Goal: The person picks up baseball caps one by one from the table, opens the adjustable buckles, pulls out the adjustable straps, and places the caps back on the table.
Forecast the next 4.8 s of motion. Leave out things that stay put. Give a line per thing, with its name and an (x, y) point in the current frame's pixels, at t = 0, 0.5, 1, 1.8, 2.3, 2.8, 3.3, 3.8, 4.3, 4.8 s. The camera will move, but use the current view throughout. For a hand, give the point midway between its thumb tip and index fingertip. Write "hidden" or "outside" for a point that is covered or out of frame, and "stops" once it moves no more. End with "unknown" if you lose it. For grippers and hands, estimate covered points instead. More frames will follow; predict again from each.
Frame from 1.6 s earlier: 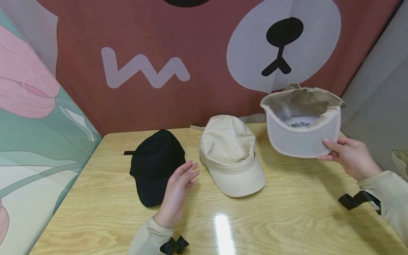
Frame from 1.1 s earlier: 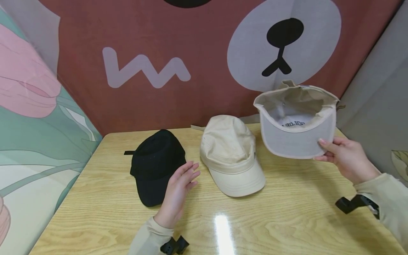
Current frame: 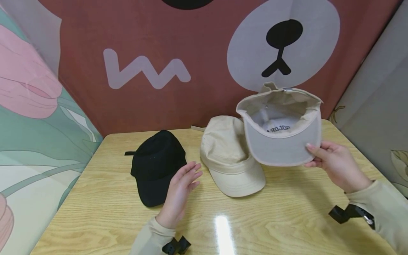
beige COLORADO baseball cap: (280, 125) (271, 129) (263, 132) (250, 136) (241, 141) (234, 148) (228, 150) (229, 151) (232, 151) (237, 150)
left hand: (197, 167) (198, 167) (200, 167) (208, 168) (217, 169) (225, 175) (223, 177) (223, 179) (225, 181) (227, 183)
right hand: (308, 147) (299, 149) (293, 152) (282, 156) (274, 160) (267, 166) (266, 156) (265, 128) (268, 122) (268, 124)

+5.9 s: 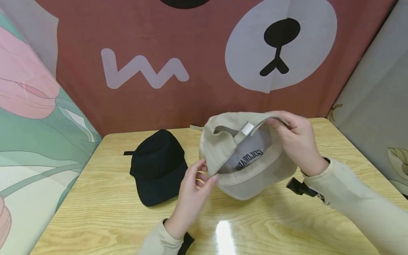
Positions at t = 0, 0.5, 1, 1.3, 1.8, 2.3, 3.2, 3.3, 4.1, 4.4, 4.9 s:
beige COLORADO baseball cap: (247, 153) (245, 161) (239, 168) (233, 175) (225, 175) (228, 171) (241, 175) (241, 178) (241, 187) (240, 184) (235, 170)
left hand: (215, 170) (223, 156) (230, 145) (223, 140) (214, 130) (225, 132) (231, 146) (231, 148) (230, 162) (229, 156) (223, 142)
right hand: (266, 118) (254, 128) (244, 133) (242, 134) (238, 133) (231, 131) (240, 137) (237, 139) (238, 152) (237, 145) (238, 138)

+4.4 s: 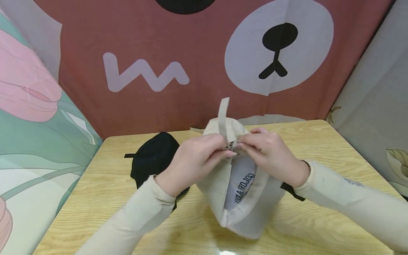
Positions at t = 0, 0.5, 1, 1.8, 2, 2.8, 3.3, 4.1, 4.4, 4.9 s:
beige COLORADO baseball cap: (240, 185) (235, 170) (227, 178) (227, 179) (228, 181) (230, 181) (229, 182) (235, 178) stops
left hand: (229, 157) (223, 144) (222, 139) (222, 139) (222, 140) (219, 141) stops
right hand: (237, 147) (238, 139) (237, 138) (243, 141) (245, 143) (246, 140) (245, 141) (249, 139) stops

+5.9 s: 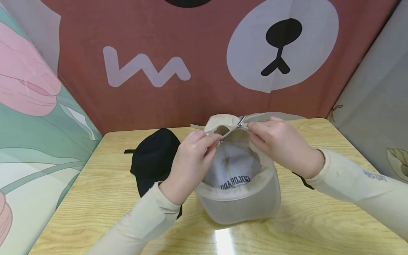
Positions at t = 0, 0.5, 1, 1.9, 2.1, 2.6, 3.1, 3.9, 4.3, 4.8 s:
beige COLORADO baseball cap: (237, 176) (239, 173) (241, 173) (241, 172) (242, 170) (242, 168) (244, 163) (243, 156) (241, 154) (231, 162)
left hand: (221, 141) (221, 143) (220, 143) (218, 144) (217, 144) (214, 145) (219, 153) (208, 158) (199, 159) (193, 156)
right hand: (254, 134) (257, 133) (261, 133) (263, 132) (265, 129) (268, 126) (267, 123) (268, 119) (272, 118) (267, 134)

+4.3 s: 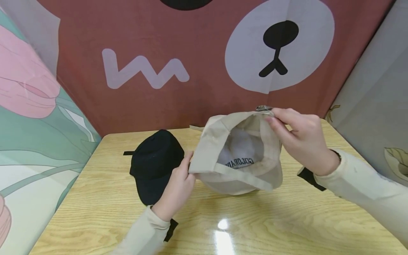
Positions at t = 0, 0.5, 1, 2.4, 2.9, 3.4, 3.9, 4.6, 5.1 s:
beige COLORADO baseball cap: (239, 154) (229, 162) (221, 154) (222, 143) (229, 145) (235, 146) (241, 146) (268, 139) (291, 134)
left hand: (197, 160) (192, 157) (182, 151) (177, 149) (183, 152) (188, 154) (197, 161) (201, 156) (200, 158)
right hand: (269, 118) (264, 133) (264, 141) (255, 174) (257, 176) (264, 177) (269, 176) (290, 172) (310, 172)

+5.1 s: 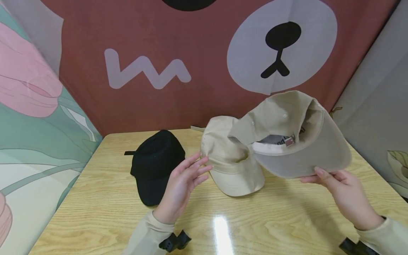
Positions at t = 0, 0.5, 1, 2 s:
beige COLORADO baseball cap: (293, 136) (308, 136) (318, 140) (308, 141)
right hand: (312, 174) (326, 173) (343, 171) (338, 163)

